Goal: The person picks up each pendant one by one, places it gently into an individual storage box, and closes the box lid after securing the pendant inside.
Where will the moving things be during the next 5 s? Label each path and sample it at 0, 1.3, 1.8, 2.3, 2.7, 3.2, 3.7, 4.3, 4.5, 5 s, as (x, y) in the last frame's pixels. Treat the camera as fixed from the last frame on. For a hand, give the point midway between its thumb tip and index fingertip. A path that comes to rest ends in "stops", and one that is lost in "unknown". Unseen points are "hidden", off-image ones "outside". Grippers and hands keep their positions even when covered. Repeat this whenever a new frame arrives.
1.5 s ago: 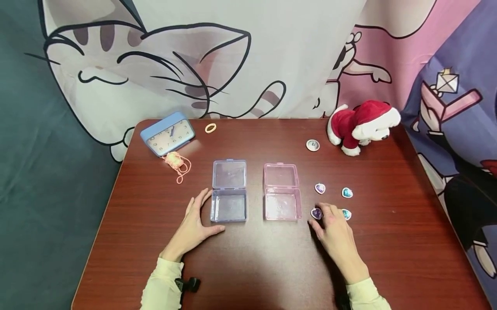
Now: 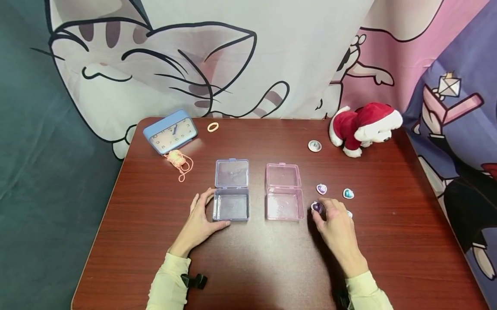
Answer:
purple heart pendant: (317, 208) (265, 196) (252, 195) (235, 198) (227, 202) stops
right hand: (317, 207) (264, 196) (249, 195) (233, 199) (224, 202) (221, 204) (219, 204) (219, 204) (220, 204) (244, 193)

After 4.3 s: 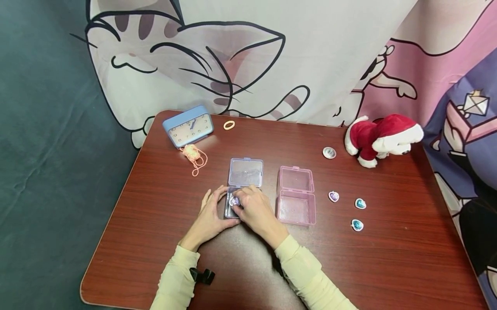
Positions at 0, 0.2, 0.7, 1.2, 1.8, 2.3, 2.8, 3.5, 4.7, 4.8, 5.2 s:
light purple heart pendant: (333, 196) (333, 196) (333, 196) (333, 196) (333, 196) (333, 196) (334, 196) (332, 194) (300, 190) (296, 190) (276, 192)
right hand: (232, 202) (233, 202) (259, 193) (323, 191) (336, 194) (335, 194) (335, 194) (334, 192) (301, 188) (296, 188) (275, 191)

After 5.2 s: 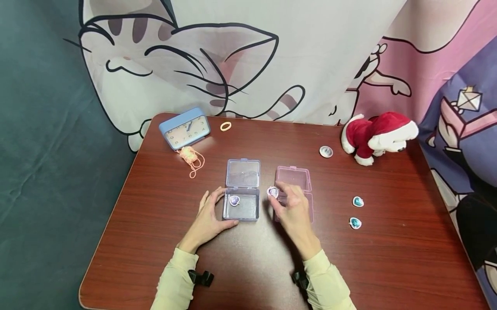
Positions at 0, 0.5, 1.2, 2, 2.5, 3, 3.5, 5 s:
light purple heart pendant: (273, 192) (255, 200) (243, 206) stops
left hand: (231, 206) (231, 206) (231, 206) (231, 206) (231, 206) (231, 206) (282, 212) (284, 207)
right hand: (272, 191) (253, 199) (240, 206) (241, 205) (247, 201) (299, 193) (340, 205) (357, 222)

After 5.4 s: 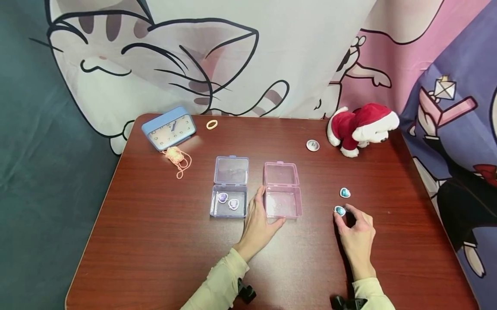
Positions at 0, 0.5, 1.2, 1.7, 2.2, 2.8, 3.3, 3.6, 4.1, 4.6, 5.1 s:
teal heart pendant: (340, 211) (330, 206) (303, 194) (288, 194) (277, 196) (273, 198) (271, 203) stops
right hand: (342, 211) (332, 205) (304, 193) (288, 193) (277, 196) (273, 198) (279, 197) (299, 191) (334, 187) (346, 192) (347, 191)

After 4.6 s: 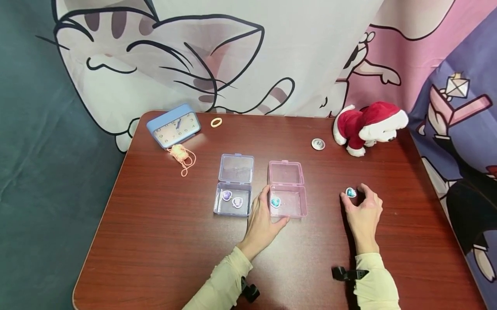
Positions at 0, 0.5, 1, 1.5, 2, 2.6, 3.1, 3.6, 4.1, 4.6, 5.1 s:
teal heart pendant: (350, 192) (351, 192) (350, 192) (342, 190) (331, 188) (321, 189) (317, 190) (312, 191) (303, 194) (298, 195) (294, 197)
right hand: (352, 192) (352, 191) (352, 191) (345, 189) (333, 187) (323, 188) (319, 188) (313, 190) (304, 193) (298, 194) (294, 195)

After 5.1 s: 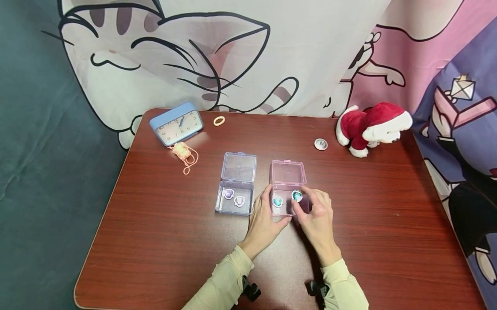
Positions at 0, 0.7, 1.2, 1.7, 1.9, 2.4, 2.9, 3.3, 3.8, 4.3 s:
right hand: (297, 195) (295, 197) (294, 197) (298, 193) (306, 181) (305, 170) (307, 167) (315, 164) (318, 171) (314, 185)

